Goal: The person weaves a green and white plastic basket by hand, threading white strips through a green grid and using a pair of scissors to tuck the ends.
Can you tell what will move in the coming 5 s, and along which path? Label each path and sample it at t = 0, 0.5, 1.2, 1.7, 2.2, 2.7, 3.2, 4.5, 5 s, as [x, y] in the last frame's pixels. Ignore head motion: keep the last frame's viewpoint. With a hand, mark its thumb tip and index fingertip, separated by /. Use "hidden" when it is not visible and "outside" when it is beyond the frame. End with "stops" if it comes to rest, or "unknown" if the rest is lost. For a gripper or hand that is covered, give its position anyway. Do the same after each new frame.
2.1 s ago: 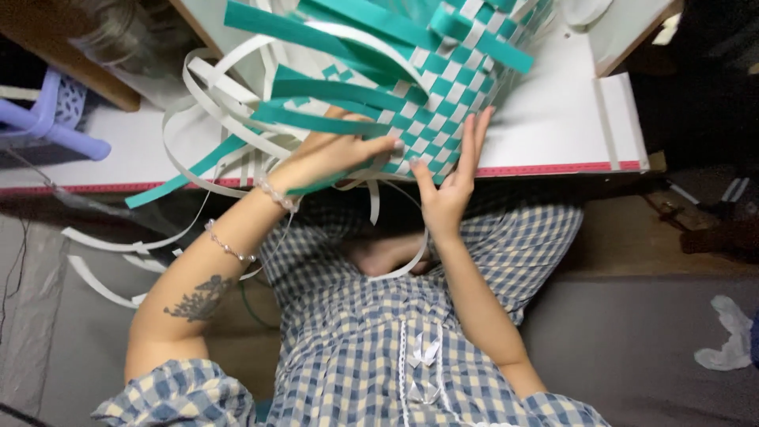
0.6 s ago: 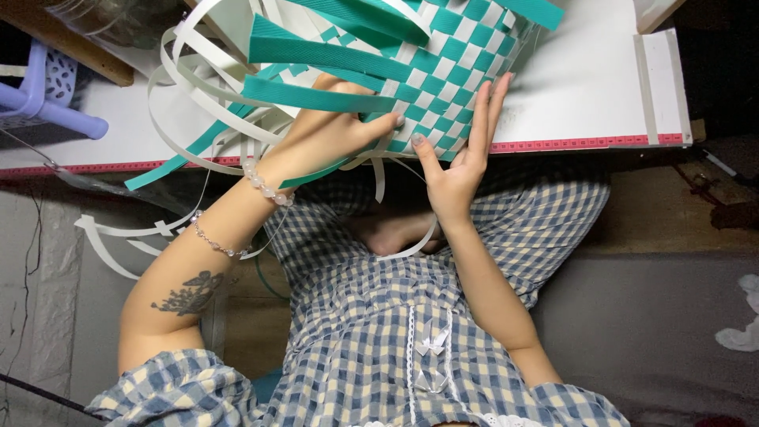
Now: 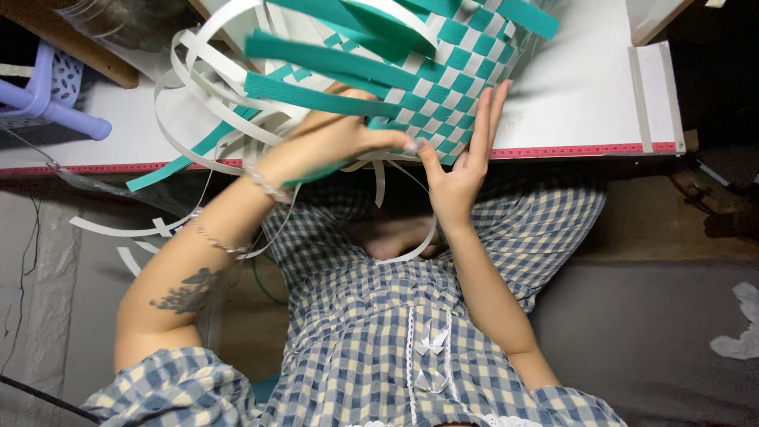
green and white woven plastic basket: [417, 66] [417, 68] [416, 69] [417, 70] [419, 67] [421, 69] [418, 72] [428, 70] [351, 87]
left hand: [417, 145]/[355, 122] [390, 128]/[381, 135] [396, 140]/[381, 118] [393, 128]/[362, 140] [426, 139]/[367, 133] [384, 134]/[360, 141] [398, 130]/[364, 139] [324, 159]/[342, 103] [347, 243]/[309, 215]
right hand: [421, 132]/[488, 91] [420, 134]/[488, 90] [402, 132]/[484, 88] [409, 135]/[480, 90] [418, 134]/[482, 91] [419, 130]/[486, 89] [429, 143]/[485, 92] [459, 124]/[508, 85] [384, 146]/[484, 60]

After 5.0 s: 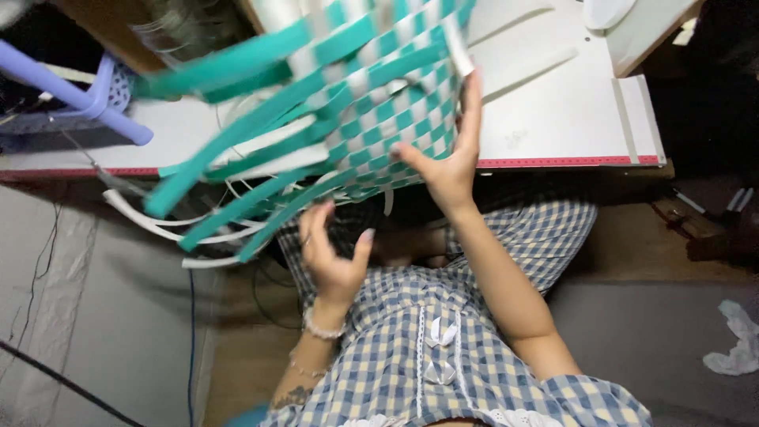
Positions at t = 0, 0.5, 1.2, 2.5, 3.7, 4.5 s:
green and white woven plastic basket: [374, 95] [357, 92] [449, 69] [525, 79] [490, 73] [373, 83]
left hand: [365, 232]/[330, 208] [366, 181]/[297, 162] [421, 94]/[368, 36] [406, 174]/[376, 164] [448, 70]/[383, 26] [396, 128]/[353, 114]
right hand: [400, 143]/[481, 75] [410, 153]/[454, 78] [449, 98]/[525, 10] [592, 112]/[579, 91] [563, 113]/[586, 93] [420, 98]/[478, 35]

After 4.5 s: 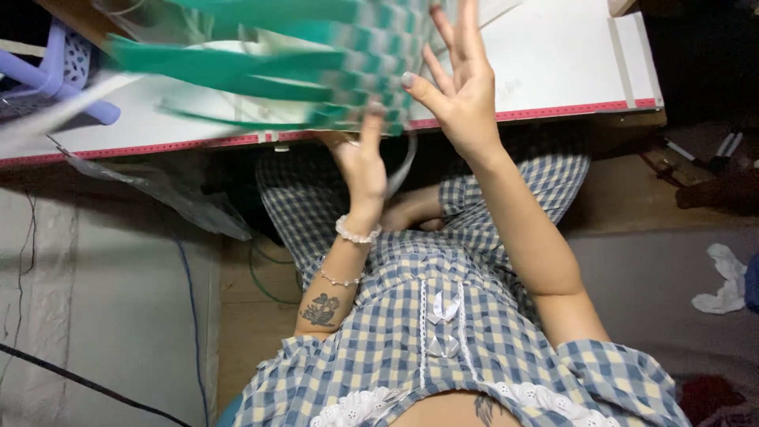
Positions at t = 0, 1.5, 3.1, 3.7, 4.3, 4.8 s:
green and white woven plastic basket: [350, 59] [319, 78] [327, 94] [333, 96] [346, 86] [341, 85]
left hand: [379, 110]/[330, 95] [303, 138]/[307, 124] [320, 151]/[322, 149] [316, 175]/[323, 164] [386, 166]/[315, 120] [370, 155]/[301, 111]
right hand: [403, 76]/outside [374, 138]/[365, 109] [370, 168]/[368, 145] [378, 165]/[365, 152] [455, 102]/[473, 51] [356, 134]/[367, 93]

